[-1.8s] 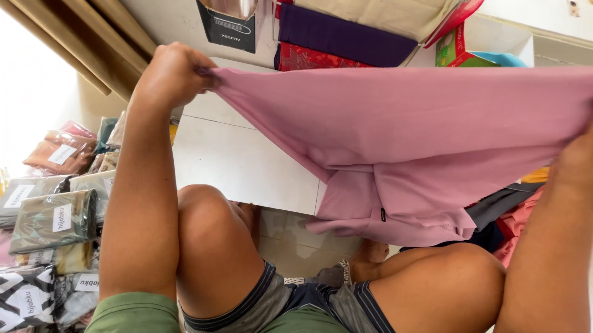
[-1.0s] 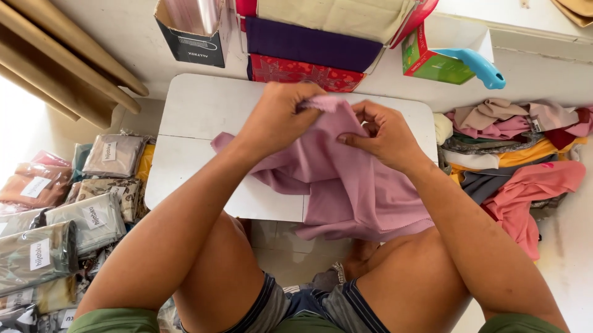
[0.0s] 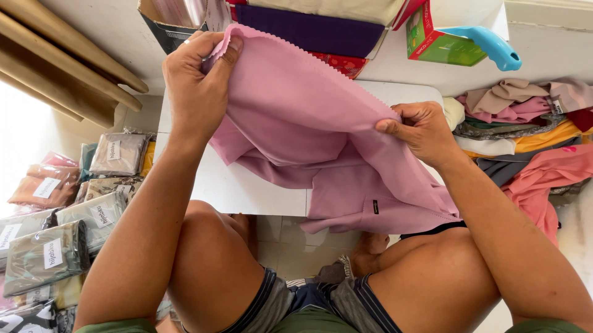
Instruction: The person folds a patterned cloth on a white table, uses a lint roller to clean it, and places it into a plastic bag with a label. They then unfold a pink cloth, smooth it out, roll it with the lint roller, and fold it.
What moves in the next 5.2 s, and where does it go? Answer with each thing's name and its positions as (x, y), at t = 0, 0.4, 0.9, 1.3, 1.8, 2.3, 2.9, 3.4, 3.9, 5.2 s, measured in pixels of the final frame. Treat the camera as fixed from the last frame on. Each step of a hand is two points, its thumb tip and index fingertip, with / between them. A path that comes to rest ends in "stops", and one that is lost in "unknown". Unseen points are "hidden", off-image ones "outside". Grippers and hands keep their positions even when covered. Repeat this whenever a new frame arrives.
pink cloth: (324, 139) (322, 138) (315, 137) (299, 134) (293, 132) (289, 128) (291, 129) (292, 133) (344, 182) (298, 126)
left hand: (238, 39)/(242, 45) (236, 37)/(242, 36) (204, 22)/(210, 24) (98, 3)/(125, 18) (88, 17)/(114, 32) (83, 16)/(110, 32) (99, 22)/(117, 34) (70, 25)/(98, 42) (331, 149)/(340, 146) (218, 31)/(218, 35)
right hand: (379, 127)/(378, 125) (379, 134)/(386, 122) (380, 117)/(377, 124) (374, 157)/(387, 148) (398, 132)/(396, 132) (394, 139)/(408, 133) (427, 125)/(434, 119) (419, 117)/(420, 125) (361, 145)/(361, 141) (385, 131)/(376, 117)

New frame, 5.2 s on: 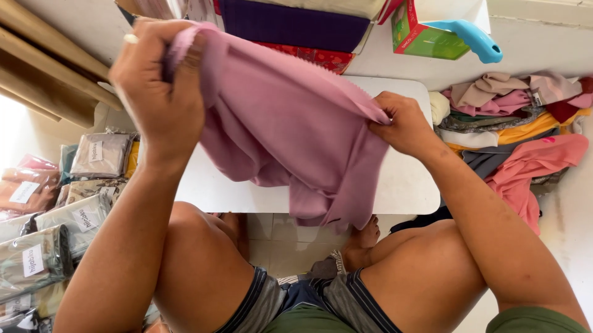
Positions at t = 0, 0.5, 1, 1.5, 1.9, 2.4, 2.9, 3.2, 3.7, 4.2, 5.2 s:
pink cloth: (287, 125) (257, 129) (258, 126) (262, 130) (266, 131) (263, 132) (271, 142) (271, 142) (276, 138) (297, 162) (311, 167)
left hand: (200, 29)/(200, 34) (12, 26)/(43, 17) (23, 6)/(59, 27) (5, 23)/(34, 13) outside/(20, 29) outside/(24, 40) outside/(24, 35) (4, 51)/(42, 33) (7, 39)/(46, 26) (164, 70)/(178, 62) (308, 114)/(309, 114)
right hand: (375, 127)/(366, 114) (400, 124)/(381, 112) (394, 129)/(382, 130) (409, 135)/(397, 126) (421, 126)/(407, 120) (433, 115)/(430, 106) (442, 120)/(439, 112) (437, 115)/(441, 107) (446, 113)/(442, 98) (463, 133)/(458, 130) (340, 135)/(337, 126)

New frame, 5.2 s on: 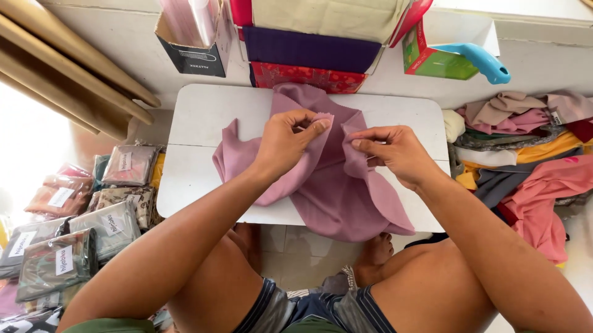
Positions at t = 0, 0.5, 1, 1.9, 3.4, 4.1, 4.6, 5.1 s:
pink cloth: (326, 176) (323, 174) (325, 174) (312, 152) (237, 167) (238, 154) (242, 150) (246, 150)
left hand: (324, 125)/(325, 125) (334, 136)/(327, 134) (343, 152)/(338, 149) (344, 202)/(332, 193) (14, 59)/(29, 61) (29, 57)/(40, 61) (39, 54)/(45, 54) (36, 53)/(60, 44)
right hand: (355, 146)/(352, 137) (348, 143)/(350, 140) (351, 142)/(351, 142) (374, 149)/(341, 158) (396, 196)/(379, 193) (419, 187)/(429, 167) (425, 182)/(433, 169) (435, 184)/(435, 173)

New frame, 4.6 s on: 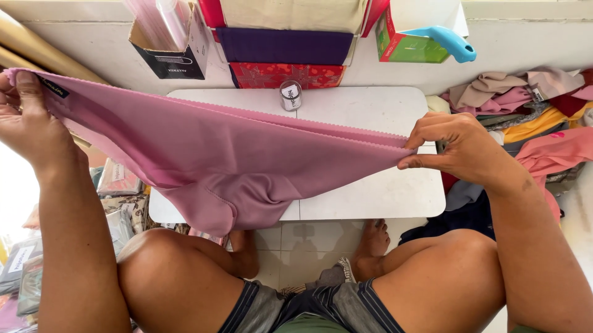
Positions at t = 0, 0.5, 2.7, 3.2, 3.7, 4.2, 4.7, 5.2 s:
pink cloth: (222, 153) (225, 151) (292, 156) (298, 183) (299, 169) (298, 157) stops
left hand: (19, 75)/(25, 74) (15, 74)/(39, 64) (137, 184)/(147, 189) (192, 171)/(195, 175) (207, 129)/(195, 116) (256, 185)/(250, 146) (217, 171)/(215, 158) (239, 169)/(243, 152)

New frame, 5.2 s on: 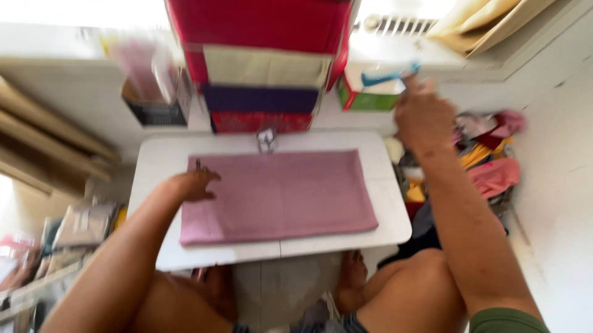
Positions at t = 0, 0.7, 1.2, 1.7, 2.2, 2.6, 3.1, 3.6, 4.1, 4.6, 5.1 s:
blue lint roller: (385, 79) (356, 171) (349, 181) (348, 176) (349, 187) (353, 211) (357, 225) (299, 201) (363, 201) (263, 210) (196, 222)
left hand: (213, 199)/(217, 182) (191, 202)/(197, 191) (195, 187)/(196, 177) (195, 190)/(195, 174) (192, 191)/(191, 176) (193, 204)/(196, 199) (193, 215)/(191, 210) (188, 218)/(188, 214) (192, 219)/(188, 214) (180, 225)/(178, 224) (191, 192)/(187, 187)
right hand: (404, 101)/(404, 84) (380, 175)/(370, 166) (367, 180)/(368, 175) (365, 175)/(367, 171) (362, 186)/(366, 181) (364, 203)/(367, 200) (369, 215)/(373, 215) (330, 206)/(320, 198) (394, 203)/(382, 197) (299, 208)/(288, 204) (221, 226)/(213, 216)

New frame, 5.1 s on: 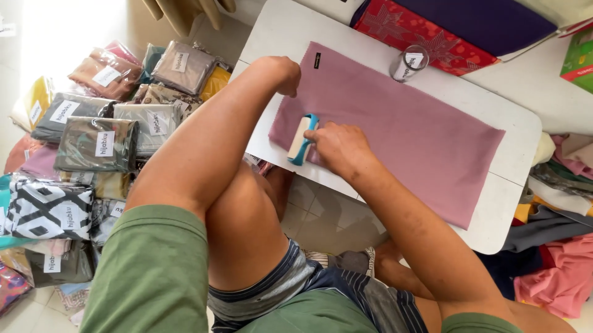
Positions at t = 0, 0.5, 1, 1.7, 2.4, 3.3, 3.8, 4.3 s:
blue lint roller: (304, 140) (289, 131) (424, 151) (451, 158) (480, 123) (311, 77) (332, 75) (323, 109)
left hand: (288, 97)/(285, 89) (288, 103)/(302, 97) (285, 120)/(293, 93) (297, 105)/(306, 81) (303, 108)/(309, 85) (288, 87)/(289, 68) (284, 85)/(289, 59) (283, 78)/(288, 67)
right hand: (311, 150)/(305, 135) (312, 143)/(299, 131) (452, 160)/(438, 149) (471, 173)/(473, 160) (504, 137)/(496, 121) (329, 86)/(319, 76) (353, 77)/(341, 71) (343, 109)/(333, 104)

